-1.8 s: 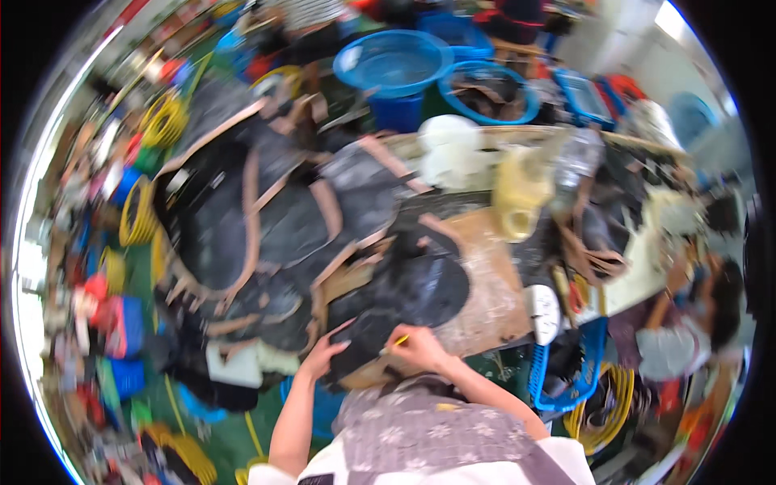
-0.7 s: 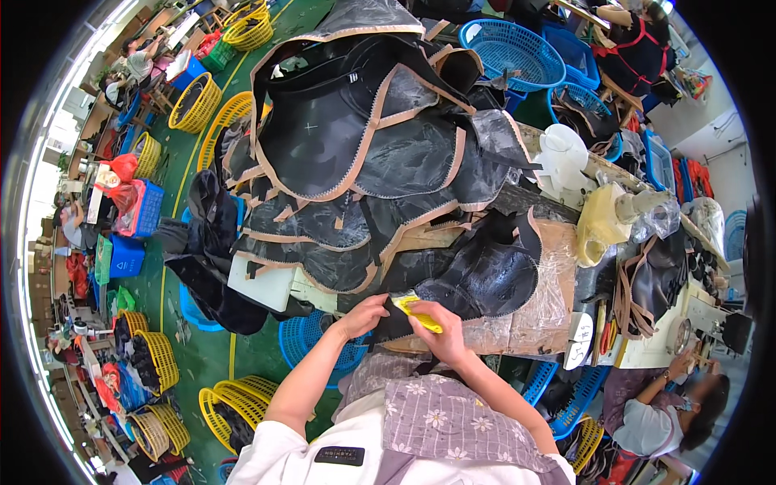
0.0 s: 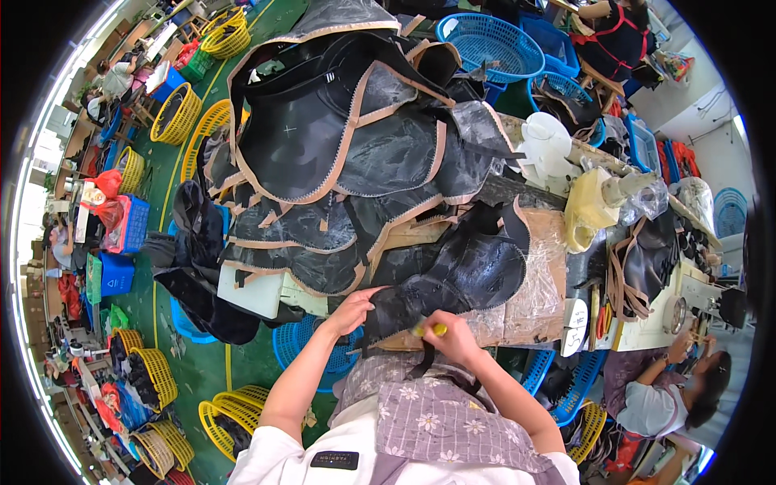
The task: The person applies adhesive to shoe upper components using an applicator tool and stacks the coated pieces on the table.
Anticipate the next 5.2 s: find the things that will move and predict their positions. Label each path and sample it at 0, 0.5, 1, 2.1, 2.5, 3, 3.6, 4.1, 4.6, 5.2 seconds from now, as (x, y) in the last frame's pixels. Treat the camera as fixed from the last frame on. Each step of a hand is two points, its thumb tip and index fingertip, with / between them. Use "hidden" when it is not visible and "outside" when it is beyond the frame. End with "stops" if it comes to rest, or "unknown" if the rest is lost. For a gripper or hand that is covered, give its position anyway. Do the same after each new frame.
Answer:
yellow glue brush: (433, 330) (450, 282) (538, 293) (592, 245) (587, 257) (519, 235) (523, 219) (590, 239) (490, 248) (491, 246)
black shoe upper with tan trim: (451, 281) (453, 275) (479, 234) (293, 52) (282, 48) stops
black shoe upper with tan trim: (404, 262) (404, 262) (404, 262) (404, 262) (404, 262) (470, 255) (468, 255) (477, 252) (466, 255) (467, 252)
left hand: (374, 308)/(391, 289) (377, 305)/(396, 282) (462, 224)/(497, 187) outside (451, 206)/(468, 179) (469, 218)/(471, 210) (469, 214)/(466, 204) (474, 226)/(491, 206) (460, 227)/(463, 203) (456, 233)/(465, 203)
right hand: (423, 324)/(429, 321) (450, 291)/(456, 287) (548, 281)/(542, 292) (587, 241)/(590, 242) (593, 245)/(585, 251) (526, 227)/(526, 229) (520, 221)/(524, 222) (596, 235)/(594, 239) (492, 249)/(492, 245) (489, 245)/(490, 244)

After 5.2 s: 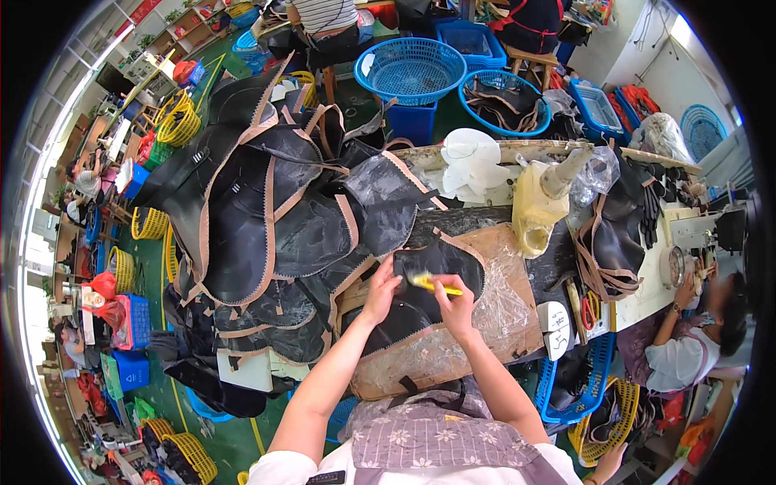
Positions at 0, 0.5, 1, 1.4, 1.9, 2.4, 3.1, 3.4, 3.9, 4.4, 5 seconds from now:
yellow glue brush: (436, 286) (451, 258) (440, 305) (512, 250) (451, 289) (468, 309) (422, 314) (399, 312) (388, 348) (528, 267) (396, 313)
left hand: (402, 282)/(404, 251) (401, 277)/(404, 245) (403, 279)/(402, 245) (370, 330)/(360, 301) (362, 335)/(348, 306) (361, 335)/(357, 315) (357, 334)/(357, 310) (357, 335)/(362, 312) (357, 348)/(365, 322) (343, 339)/(352, 322) (355, 341)/(358, 326)
right hand: (434, 286)/(435, 284) (456, 261)/(452, 264) (450, 295)/(450, 295) (512, 241)/(508, 249) (443, 293)/(444, 294) (469, 300)/(475, 300) (420, 310)/(417, 315) (393, 324)/(392, 315) (381, 351)/(382, 341) (509, 266)/(514, 264) (387, 323)/(394, 317)

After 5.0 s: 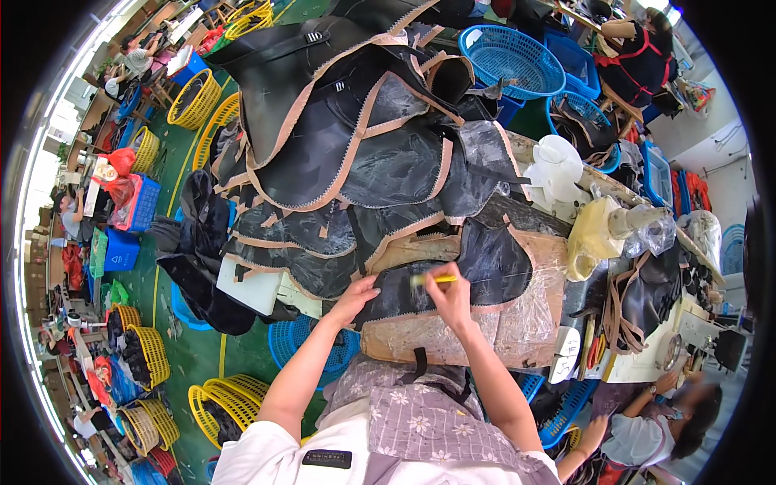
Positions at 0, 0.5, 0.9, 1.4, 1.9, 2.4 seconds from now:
yellow glue brush: (435, 279) (459, 312) (459, 309) (545, 314) (559, 319) (586, 262)
black shoe upper with tan trim: (455, 276) (457, 276) (462, 274) (304, 1) (239, 47) (338, 22)
left hand: (379, 292)/(386, 278) (382, 293)/(388, 281) (398, 296)/(407, 281) unknown
right hand: (423, 286)/(431, 282) (448, 307)/(457, 304) (449, 313)/(455, 310) (547, 308)/(548, 313) (566, 320)/(564, 325) (584, 290)/(598, 291)

